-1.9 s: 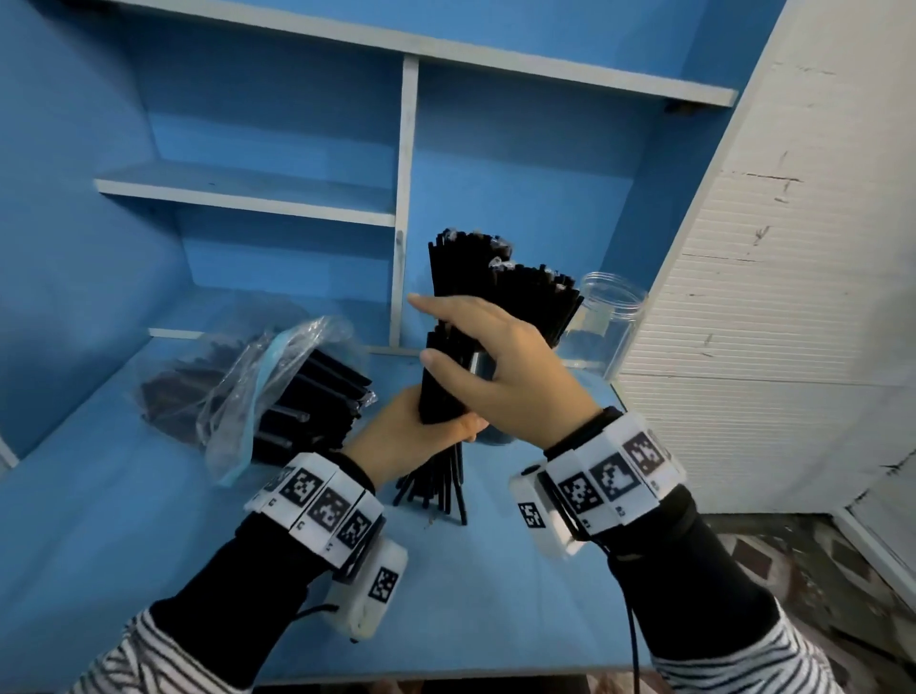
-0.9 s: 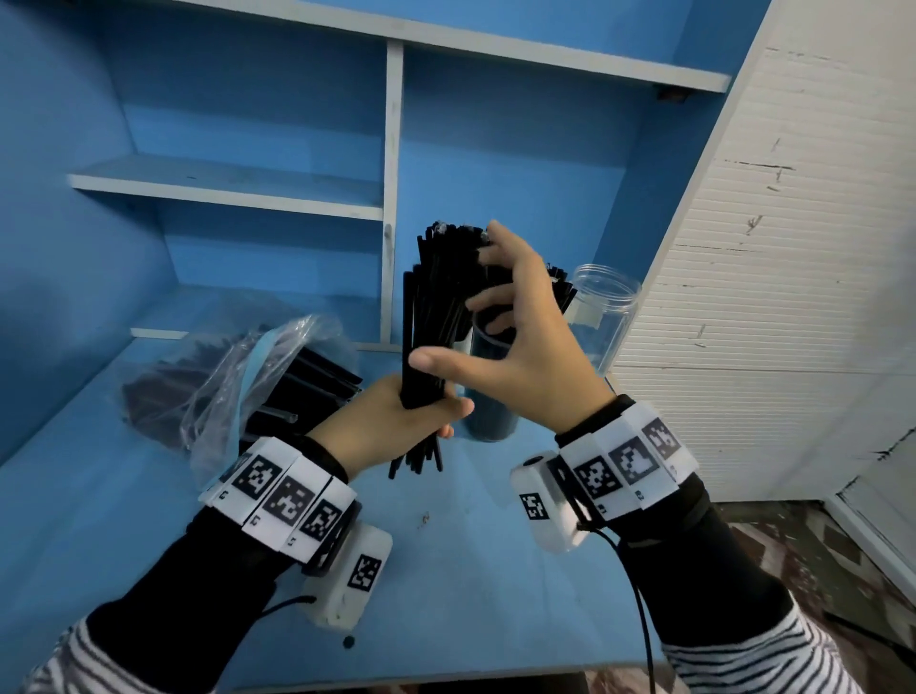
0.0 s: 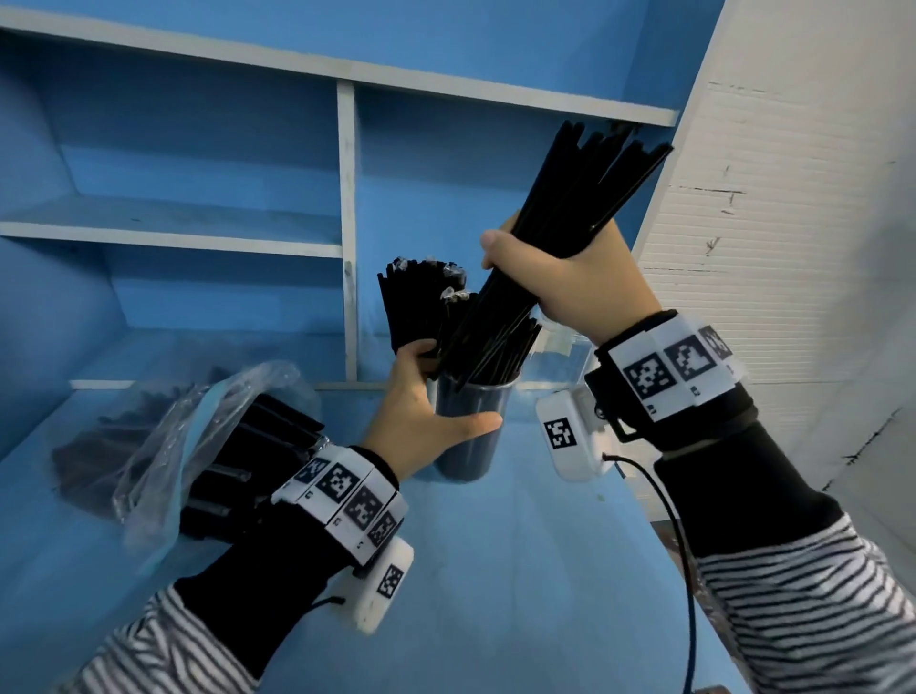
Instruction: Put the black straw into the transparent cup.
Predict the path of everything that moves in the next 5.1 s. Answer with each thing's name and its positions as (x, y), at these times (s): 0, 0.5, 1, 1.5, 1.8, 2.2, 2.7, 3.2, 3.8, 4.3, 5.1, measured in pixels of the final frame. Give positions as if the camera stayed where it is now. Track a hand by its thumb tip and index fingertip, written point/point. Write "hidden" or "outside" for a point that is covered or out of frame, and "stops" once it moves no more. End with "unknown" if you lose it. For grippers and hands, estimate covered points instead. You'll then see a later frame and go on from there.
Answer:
transparent plastic cup: (469, 426) (472, 425) (473, 425) (472, 425) (472, 428) (470, 428) (470, 429) (471, 429) (486, 411) stops
clear plastic bag of straws: (189, 451) (189, 451) (189, 451) (189, 451) (189, 451) (189, 451) (189, 451) (189, 451) (221, 437) (206, 449) (195, 443)
bundle of black straws: (537, 258) (542, 264) (504, 313) (482, 343) (480, 347) (475, 355) (472, 360) (472, 360) hidden hidden hidden
left hand: (499, 417)/(442, 344) (494, 412)/(458, 355) (498, 410)/(455, 354) (492, 408)/(455, 355) (496, 409)/(457, 360) (495, 409)/(455, 361) (498, 408)/(455, 363) (497, 410)/(458, 365) (251, 405)/(253, 377) (186, 444)/(221, 403) (174, 420)/(199, 379)
right hand: (492, 234)/(501, 260) (512, 235)/(518, 255) (451, 303)/(463, 272) (476, 284)/(464, 250) (461, 293)/(488, 207) (470, 296)/(461, 286) (469, 323)/(459, 288) (480, 304)/(460, 289) (361, 390)/(341, 388) (231, 464)/(231, 429) (254, 442)/(230, 432)

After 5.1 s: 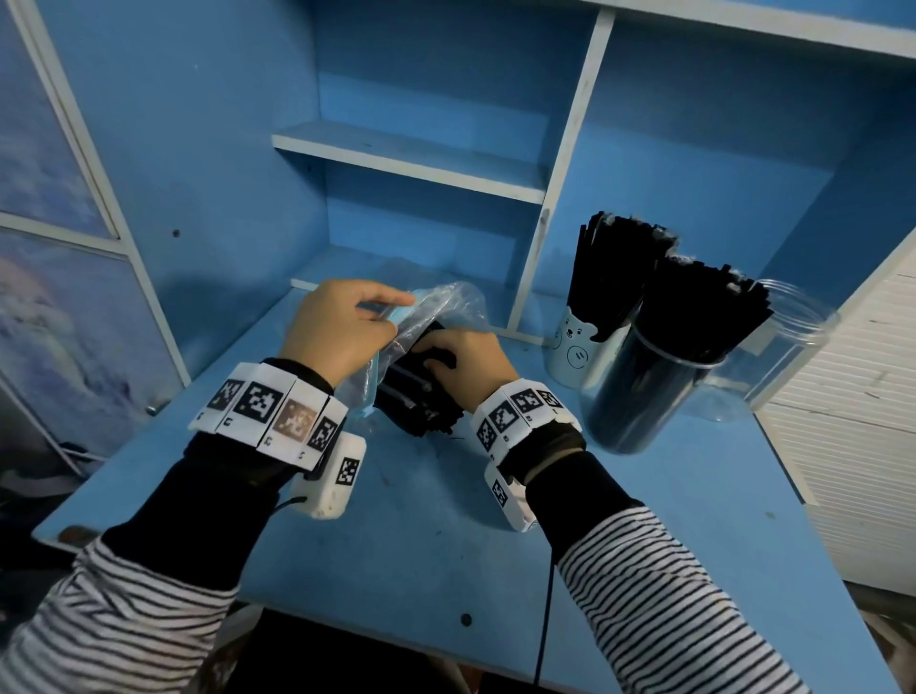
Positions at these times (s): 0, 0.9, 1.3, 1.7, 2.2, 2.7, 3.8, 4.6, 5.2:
bundle of black straws: (426, 356) (513, 361) (606, 348) (573, 393) (615, 357) (722, 314) (751, 285) (728, 316) (708, 340)
left hand: (390, 327)/(415, 295) (519, 395)/(546, 329) (637, 358)/(603, 395) (598, 406)/(600, 426) (640, 398)/(631, 435) (704, 421)/(677, 383) (682, 401)/(652, 325) (685, 398)/(654, 327) (685, 400)/(658, 332)
right hand: (435, 363)/(416, 349) (548, 373)/(529, 364) (657, 287)/(641, 237) (581, 344)/(569, 312) (586, 363)/(645, 240) (667, 299)/(680, 316) (704, 260)/(690, 246) (746, 216)/(734, 195) (716, 262)/(701, 245)

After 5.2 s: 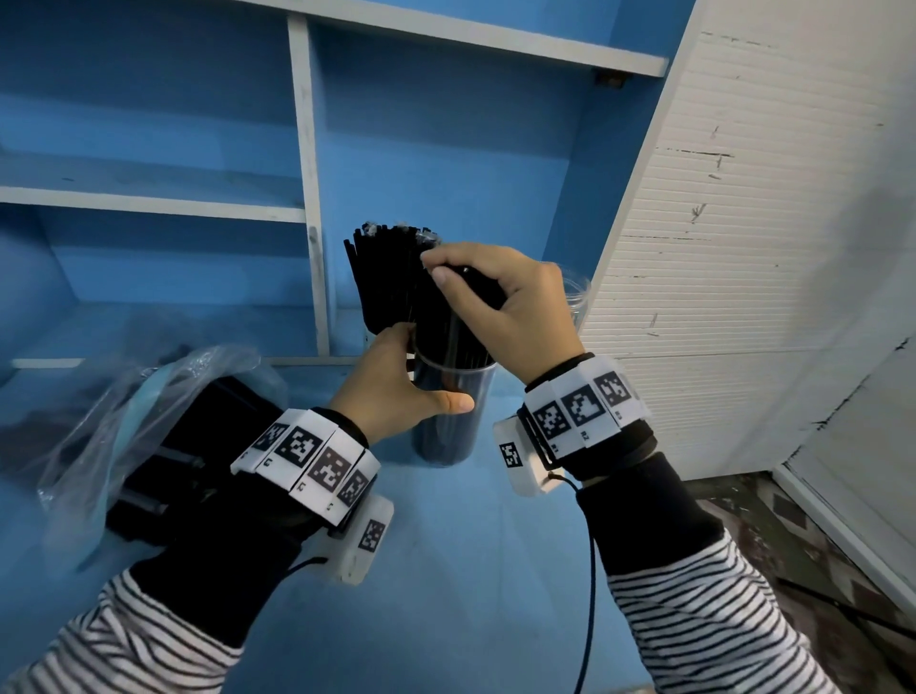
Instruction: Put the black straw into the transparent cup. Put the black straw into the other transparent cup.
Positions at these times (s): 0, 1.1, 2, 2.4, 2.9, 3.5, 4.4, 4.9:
transparent plastic cup: (449, 409) (448, 409) (486, 353) (487, 342) (482, 331) stops
clear screw-neck jar: (572, 303) (572, 303) (546, 329) (551, 337) (554, 364) (424, 394) (383, 407) (383, 407)
clear plastic bag of straws: (136, 441) (136, 441) (136, 441) (136, 441) (136, 441) (187, 436) (156, 417) (156, 423)
left hand: (472, 395)/(440, 334) (470, 393)/(435, 327) (502, 340)/(457, 295) (498, 326)/(452, 282) (474, 360)/(448, 311) (209, 438)/(245, 381) (123, 386)/(155, 366) (161, 424)/(168, 360)
right hand: (446, 263)/(430, 249) (475, 267)/(453, 249) (542, 299)/(588, 274) (547, 309)/(587, 281) (549, 334)/(595, 305) (415, 360)/(473, 315) (195, 422)/(199, 405) (219, 437)/(186, 401)

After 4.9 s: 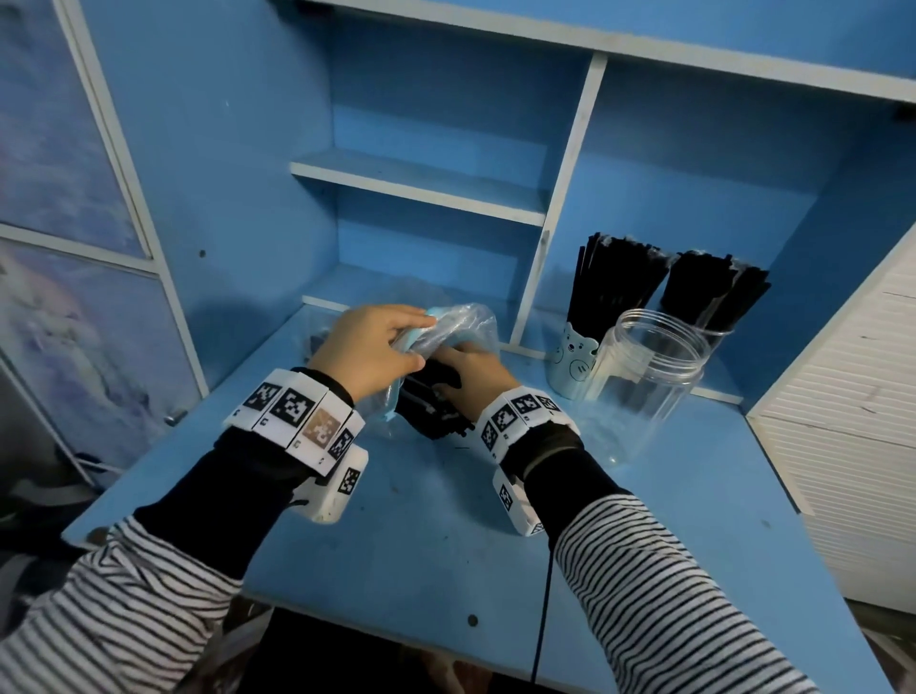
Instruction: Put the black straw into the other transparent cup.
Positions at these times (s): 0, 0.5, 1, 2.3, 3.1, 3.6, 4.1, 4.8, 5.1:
clear screw-neck jar: (638, 385) (638, 385) (638, 385) (638, 385) (638, 385) (657, 394) (669, 412) (653, 412) (653, 412)
clear plastic bag of straws: (408, 363) (406, 358) (414, 365) (455, 366) (455, 366) (455, 366) (455, 366) (455, 366) (423, 373)
bundle of black straws: (437, 372) (441, 355) (467, 357) (531, 417) (627, 366) (746, 263) (635, 395) (639, 383) (639, 383)
left hand: (421, 364)/(433, 317) (413, 349)/(424, 305) (441, 368)/(450, 311) (598, 448)/(569, 433) (686, 434)/(667, 400) (674, 407)/(660, 352) (678, 420)/(663, 355) (511, 343)/(547, 314) (425, 366)/(446, 329)
right hand: (440, 387)/(421, 353) (450, 366)/(431, 345) (510, 376)/(486, 364) (543, 358)/(535, 322) (625, 328)/(634, 341) (764, 221)/(783, 243) (639, 330)/(679, 343) (586, 320)/(584, 312) (469, 390)/(466, 375)

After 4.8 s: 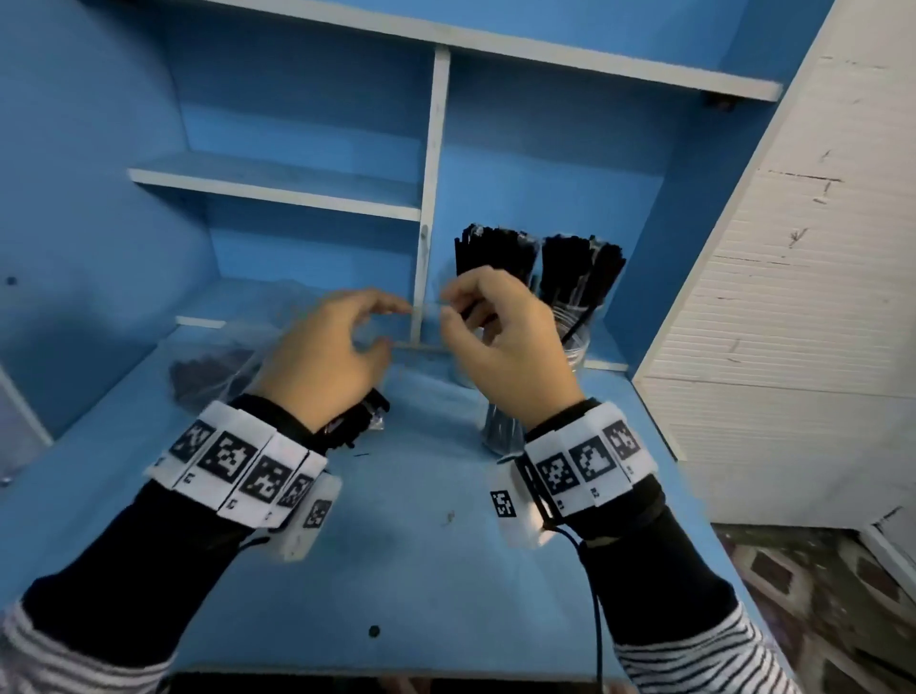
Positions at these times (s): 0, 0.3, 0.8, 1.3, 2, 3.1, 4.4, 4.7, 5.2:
clear screw-neck jar: (515, 401) (515, 401) (515, 401) (515, 401) (515, 401) (515, 401) (515, 401) (515, 401) (534, 391)
clear plastic bag of straws: (246, 365) (270, 387) (257, 387) (256, 378) (270, 376) stops
bundle of black straws: hidden hidden (328, 391) (319, 390) (328, 379) (417, 376) (435, 388) (465, 408) (661, 228)
left hand: (385, 342)/(414, 309) (301, 378)/(320, 336) (283, 364)/(311, 333) (276, 356)/(305, 326) (282, 354)/(309, 324) (427, 395)/(433, 371) (494, 405)/(458, 427) (522, 470)/(488, 475) (564, 377)/(497, 284)
right hand: (447, 311)/(444, 303) (353, 396)/(353, 380) (325, 413)/(314, 372) (321, 402)/(301, 371) (321, 376)/(307, 360) (428, 394)/(398, 377) (412, 351)/(466, 236) (420, 395)/(415, 350) (656, 163)/(656, 196)

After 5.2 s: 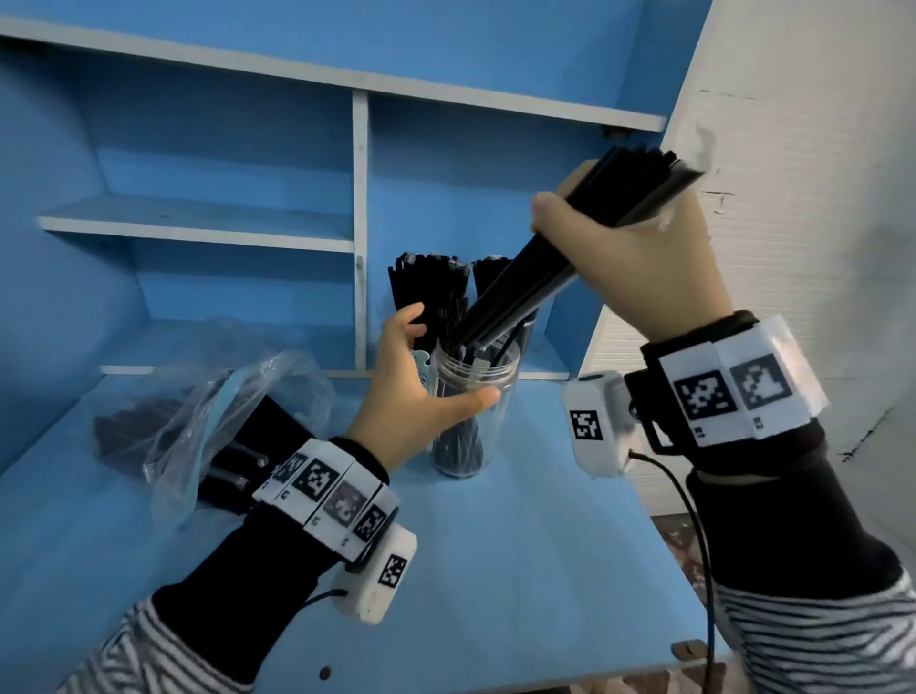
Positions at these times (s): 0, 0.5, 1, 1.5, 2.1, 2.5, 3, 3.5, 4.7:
clear plastic bag of straws: (212, 426) (212, 426) (212, 426) (212, 426) (198, 431) (193, 425) (188, 424) (187, 426) (205, 431)
bundle of black straws: (558, 252) (502, 318) (471, 359) stops
bundle of black straws: hidden hidden hidden hidden (272, 428) (271, 425) (273, 407) (288, 394) (381, 443)
left hand: (496, 392)/(430, 309) (501, 402)/(461, 338) (499, 402)/(467, 337) (391, 382)/(387, 345) (231, 426)/(259, 381) (232, 404)/(248, 368) (225, 400)/(238, 360) (231, 408)/(237, 371) (429, 460)/(419, 475)
right hand: (545, 196)/(552, 224) (484, 273)/(517, 283) (456, 306)/(458, 258) (423, 301)/(406, 278) (257, 448)/(256, 416) (271, 445)/(253, 406) (273, 416)/(255, 401) (316, 408)/(293, 393) (346, 394)/(333, 339)

